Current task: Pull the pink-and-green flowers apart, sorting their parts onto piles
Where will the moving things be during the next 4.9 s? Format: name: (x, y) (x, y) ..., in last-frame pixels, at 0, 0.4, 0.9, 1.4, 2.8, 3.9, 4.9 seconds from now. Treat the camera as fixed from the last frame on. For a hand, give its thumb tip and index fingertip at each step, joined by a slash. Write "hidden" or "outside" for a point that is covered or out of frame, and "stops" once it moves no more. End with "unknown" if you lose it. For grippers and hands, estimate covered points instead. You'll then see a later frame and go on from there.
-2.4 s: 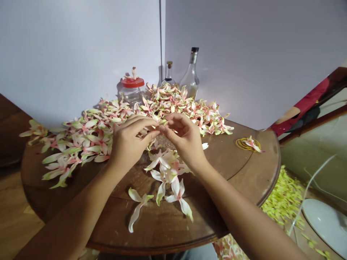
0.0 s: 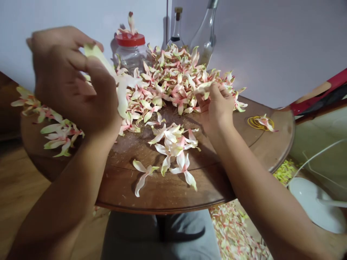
broad-petalled pink-and-green flower: (202, 89) (172, 95) (159, 95) (158, 98) (127, 73) (143, 177) (143, 177)
pink-and-green flower: hidden hidden hidden hidden (198, 87) (164, 96) (118, 77)
right hand: (205, 81)/(208, 90) (185, 84)/(191, 75) (169, 90)/(170, 90) (168, 96)/(165, 98) (203, 78)/(205, 86) (169, 95)/(169, 97) (198, 81)/(198, 93)

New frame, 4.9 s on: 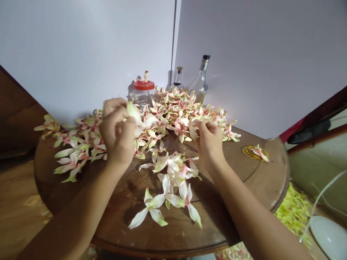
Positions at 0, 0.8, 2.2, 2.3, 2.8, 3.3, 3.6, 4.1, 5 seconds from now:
pink-and-green flower: (195, 127) (166, 134) hidden hidden hidden hidden hidden hidden hidden
pink-and-green flower: hidden hidden (173, 129) (172, 129) (166, 133) (167, 135) (140, 116) hidden hidden
left hand: (140, 119)/(143, 133) (172, 134)/(170, 133) (172, 132)/(178, 124) (174, 133)/(178, 124) (173, 133)/(173, 126) (167, 130)/(168, 131) (134, 110)/(138, 113) (168, 129)/(173, 125) (174, 134)/(176, 131)
right hand: (196, 120)/(196, 128) (173, 134)/(174, 136) (180, 129)/(184, 139) (176, 132)/(181, 140) (175, 134)/(174, 140) (177, 136)/(177, 144) (196, 125)/(194, 137) (190, 127)/(190, 139) (177, 133)/(176, 138)

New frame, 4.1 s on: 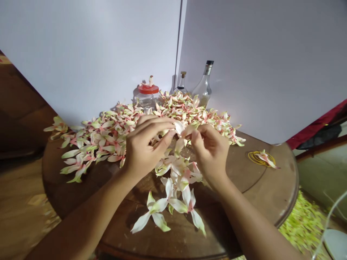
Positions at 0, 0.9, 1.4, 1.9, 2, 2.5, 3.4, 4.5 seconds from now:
pink-and-green flower: (181, 131) (177, 136) (178, 136) (173, 137) (173, 137) (174, 138) (176, 133) hidden
left hand: (172, 133)/(177, 129) (178, 138)/(180, 134) (170, 136)/(178, 134) (179, 139)/(178, 135) (179, 139)/(178, 136) (179, 138)/(178, 136) (173, 135)/(175, 137) (163, 178)/(162, 152)
right hand: (194, 131)/(194, 143) (180, 137)/(180, 141) (183, 132)/(181, 136) (178, 136)/(180, 135) (179, 135)/(181, 136) (180, 134)/(181, 136) (179, 133)/(178, 135) (213, 162)/(209, 150)

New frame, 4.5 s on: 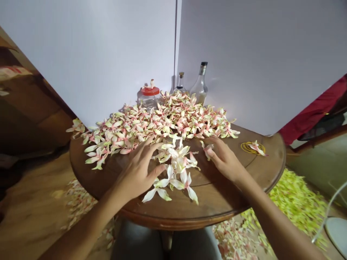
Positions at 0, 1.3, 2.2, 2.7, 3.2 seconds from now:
small heap of pale flower petals: (176, 158) (220, 189) hidden hidden hidden
left hand: (164, 162)/(163, 143) (219, 199)/(224, 176) outside outside unknown
right hand: (205, 150)/(202, 141) (230, 176)/(217, 177) outside unknown

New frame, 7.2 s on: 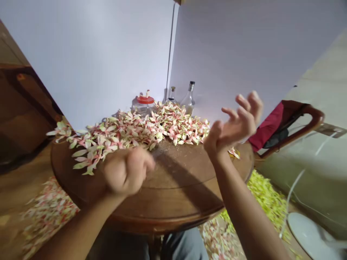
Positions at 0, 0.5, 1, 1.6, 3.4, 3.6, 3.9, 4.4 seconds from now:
left hand: (140, 139)/(155, 139) (152, 127)/(155, 119) (153, 133)/(152, 131) (168, 138)/(163, 119) (166, 133)/(159, 143) (165, 133)/(161, 141) (164, 134)/(163, 140) (162, 132)/(163, 144)
right hand: (214, 123)/(231, 103) (182, 130)/(181, 128) (182, 132)/(181, 132) (180, 131)/(179, 126) (176, 136)/(172, 127) (177, 137)/(172, 127) (176, 137)/(174, 129) (174, 136)/(170, 134)

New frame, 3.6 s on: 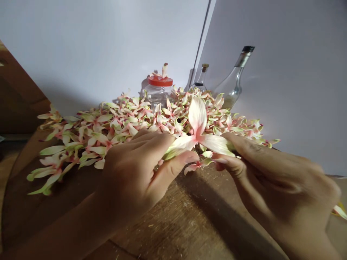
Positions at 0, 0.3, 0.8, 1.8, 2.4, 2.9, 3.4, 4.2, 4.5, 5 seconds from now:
pink-and-green three-petal flower with a magenta tip: (197, 136) (199, 135) (195, 139) (211, 188) (190, 177) (190, 176) (196, 173) (200, 166) (192, 177) (191, 179)
left hand: (188, 147)/(176, 165) (184, 149)/(180, 162) (181, 144)/(180, 176) (180, 170)/(199, 186) (173, 160)/(175, 173) (173, 161)/(178, 171) (180, 153)/(183, 172) (189, 155)/(194, 147) (196, 162)/(192, 164) (194, 166)/(189, 168)
right hand: (218, 160)/(213, 135) (215, 159)/(213, 139) (211, 156)/(200, 150) (230, 162)/(206, 163) (203, 176)/(191, 173) (203, 174)/(192, 179) (209, 167)/(194, 164) (214, 155)/(200, 159) (199, 160)/(195, 173) (199, 161)/(193, 172)

